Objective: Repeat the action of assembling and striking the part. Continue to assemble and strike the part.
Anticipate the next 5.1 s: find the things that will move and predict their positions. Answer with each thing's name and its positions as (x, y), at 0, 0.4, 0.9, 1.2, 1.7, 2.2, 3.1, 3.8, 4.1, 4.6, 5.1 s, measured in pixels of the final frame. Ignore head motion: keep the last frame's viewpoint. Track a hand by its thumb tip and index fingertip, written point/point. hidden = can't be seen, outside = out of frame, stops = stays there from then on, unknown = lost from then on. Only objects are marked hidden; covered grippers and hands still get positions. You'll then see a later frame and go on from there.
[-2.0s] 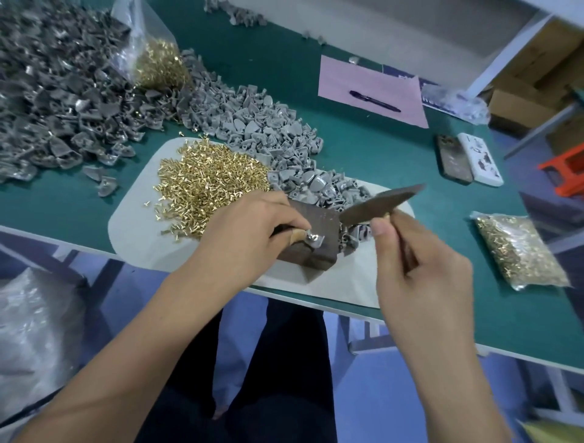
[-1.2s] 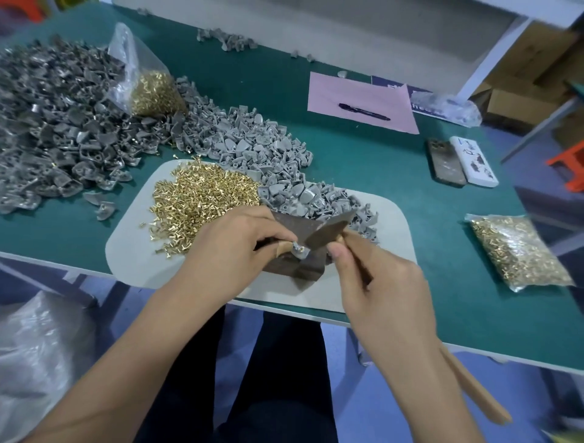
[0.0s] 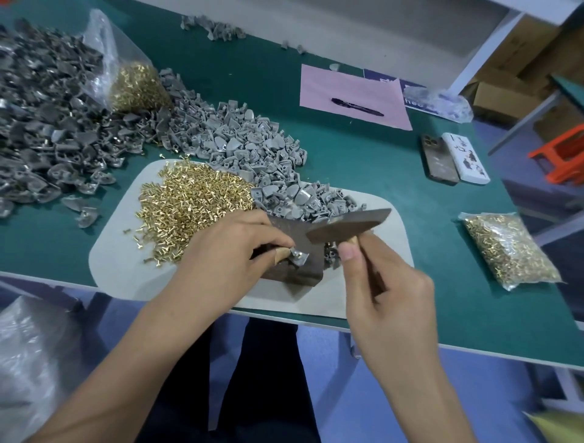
hammer with wooden handle: (348, 226) (326, 246) (373, 241) (375, 261) stops
small grey part: (298, 258) (293, 253) (301, 255) (300, 236) (216, 251) (90, 241) (72, 225) stops
small grey part: hidden hidden hidden hidden hidden hidden hidden hidden hidden (274, 203) (277, 254)
left hand: (290, 250)/(294, 243) (289, 249)/(293, 244) (293, 248)/(295, 242) (287, 241)/(286, 239) (198, 262)/(200, 254) (74, 253)/(71, 248) (128, 227)/(132, 227) (258, 200)/(265, 190) (259, 205)/(265, 198) (279, 216)/(279, 218) (285, 229)/(287, 230)
right hand: (343, 247)/(344, 267) (331, 263)/(332, 276) (377, 266)/(367, 254) (388, 297)/(388, 262) (217, 254)/(216, 238) (133, 233)/(126, 227) (196, 211)/(193, 203) (332, 253)/(334, 242) (309, 246)/(309, 238) (314, 255)/(314, 249) (313, 257)/(309, 251)

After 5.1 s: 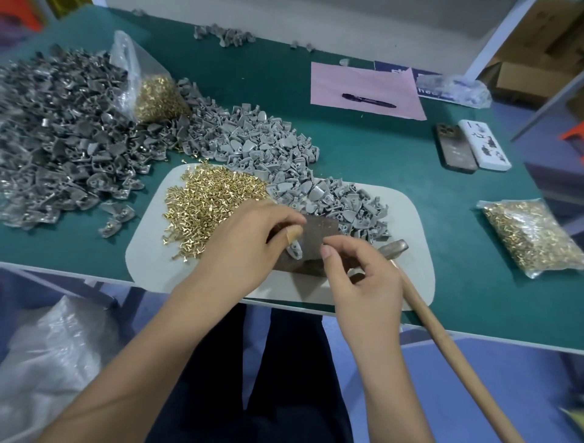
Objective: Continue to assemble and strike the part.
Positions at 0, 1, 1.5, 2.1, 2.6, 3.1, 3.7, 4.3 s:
hammer with wooden handle: (391, 250) (391, 250) (391, 250) (391, 250) (384, 255) (344, 221) (323, 229) (328, 221)
left hand: (300, 224)/(302, 225) (288, 244)/(291, 239) (286, 243)/(289, 233) (288, 239)/(287, 234) (292, 239)/(290, 235) (295, 240)/(291, 236) (292, 246)/(292, 237) (291, 247)/(292, 238)
right hand: (327, 250)/(324, 243) (303, 242)/(299, 243) (311, 243)/(299, 246) (299, 235)/(303, 238) (386, 279)/(403, 277) (358, 235)/(349, 246) (331, 245)/(328, 234) (338, 241)/(333, 235)

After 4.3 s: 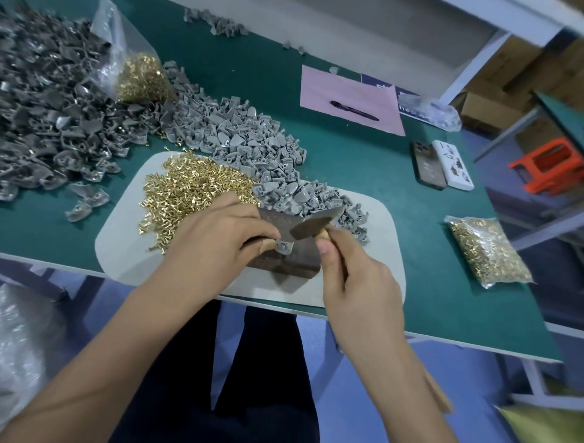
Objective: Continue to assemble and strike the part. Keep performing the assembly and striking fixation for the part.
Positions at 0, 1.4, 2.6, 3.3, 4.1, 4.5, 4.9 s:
hammer with wooden handle: (316, 224) (365, 234) (385, 265) stops
small grey part: (284, 248) (283, 248) (150, 233) (72, 222) (89, 213) stops
left hand: (277, 246)/(278, 238) (278, 242)/(278, 237) (136, 245)/(140, 233) (67, 222)/(59, 229) (208, 208)/(210, 204) (263, 189)/(260, 174) (266, 195)/(269, 184)
right hand: (327, 244)/(321, 237) (376, 256)/(366, 239) (152, 231)/(145, 224) (132, 227)/(136, 224) (245, 198)/(238, 187) (284, 200)/(280, 190) (283, 202)/(279, 195)

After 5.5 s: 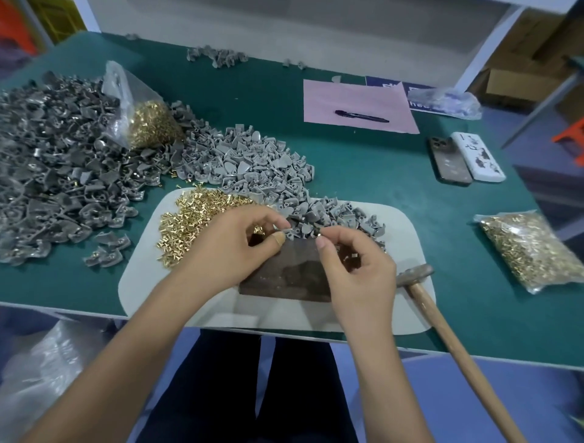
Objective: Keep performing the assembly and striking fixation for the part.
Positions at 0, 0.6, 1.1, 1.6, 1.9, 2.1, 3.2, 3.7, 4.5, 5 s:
hammer with wooden handle: (412, 277) (412, 277) (412, 277) (412, 277) (412, 277) (412, 277) (388, 255) (348, 247) (342, 252) (334, 257)
small grey part: (281, 233) (278, 262) (278, 263) (275, 265) (275, 264) (275, 264) (322, 273) (321, 273) (319, 274) (314, 276)
left hand: (283, 236)/(288, 230) (261, 260)/(265, 245) (274, 266)/(271, 262) (278, 265)/(269, 266) (279, 265)/(270, 266) (279, 266)/(273, 264) (313, 270)/(313, 266) (312, 271)/(311, 265) stops
right hand: (321, 240)/(321, 232) (310, 261)/(305, 256) (284, 257)/(280, 259) (282, 259)/(275, 265) (280, 259)/(273, 262) (280, 260)/(273, 262) (403, 272)/(383, 280) (366, 264)/(356, 255) (361, 265)/(352, 265) (354, 270)/(343, 270)

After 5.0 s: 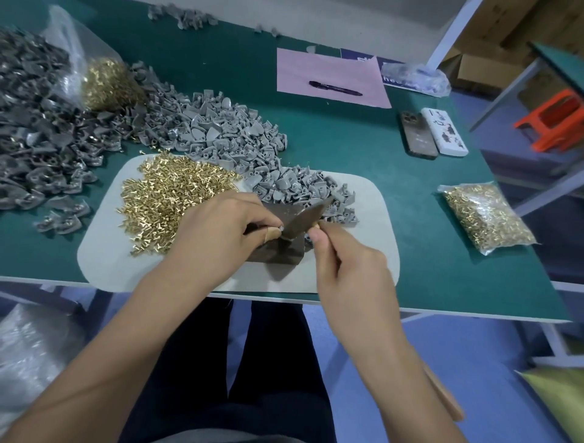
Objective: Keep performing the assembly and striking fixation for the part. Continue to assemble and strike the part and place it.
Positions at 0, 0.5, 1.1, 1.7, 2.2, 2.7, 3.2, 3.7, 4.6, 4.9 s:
hammer with wooden handle: (305, 220) (315, 209) (352, 237) stops
small grey part: (285, 237) (288, 234) (288, 233) (262, 229) (168, 227) (110, 231) (89, 238) (81, 219) stops
left hand: (281, 230)/(280, 226) (281, 228)/(280, 224) (279, 227)/(281, 225) (251, 231)/(255, 226) (148, 233)/(152, 225) (83, 238)/(82, 234) (85, 243)/(82, 235) (165, 243)/(164, 241) (309, 250)/(310, 241) (321, 245)/(323, 238)
right hand: (321, 227)/(312, 230) (330, 221)/(320, 220) (366, 259)/(360, 235) (270, 227)/(267, 216) (166, 225)/(163, 222) (129, 238)/(133, 228) (128, 244)/(135, 242) (222, 211)/(218, 197) (349, 252)/(344, 246) (352, 252)/(345, 246)

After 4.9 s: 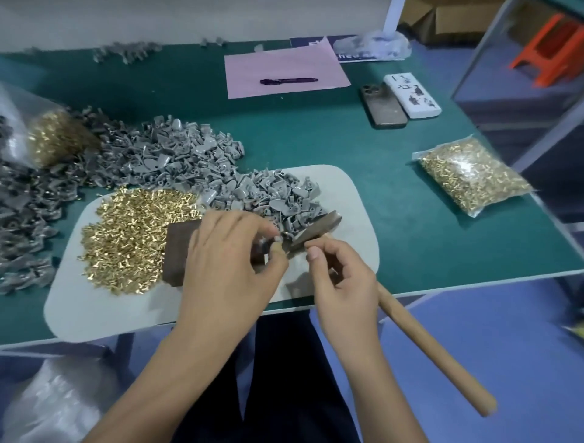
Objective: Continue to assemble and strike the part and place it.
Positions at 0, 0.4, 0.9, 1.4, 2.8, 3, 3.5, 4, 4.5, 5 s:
hammer with wooden handle: (315, 231) (315, 231) (315, 231) (315, 231) (316, 232) (318, 224) (247, 211) (229, 229) (254, 200) (246, 207)
small grey part: (277, 240) (222, 246) (218, 245) (215, 248) (224, 250) stops
left hand: (278, 249)/(277, 242) (222, 239)/(225, 230) (214, 258)/(210, 242) (211, 253)/(210, 246) (213, 249)/(214, 248) (212, 250)/(213, 248) (215, 249)/(215, 244) stops
right hand: (314, 249)/(305, 245) (296, 249)/(291, 257) (235, 233)/(231, 238) (214, 238)/(219, 245) (327, 254)/(337, 239) (336, 241)/(339, 241) (262, 228)/(260, 213) (248, 240)/(246, 220) (258, 229)/(258, 208) (259, 228)/(259, 212)

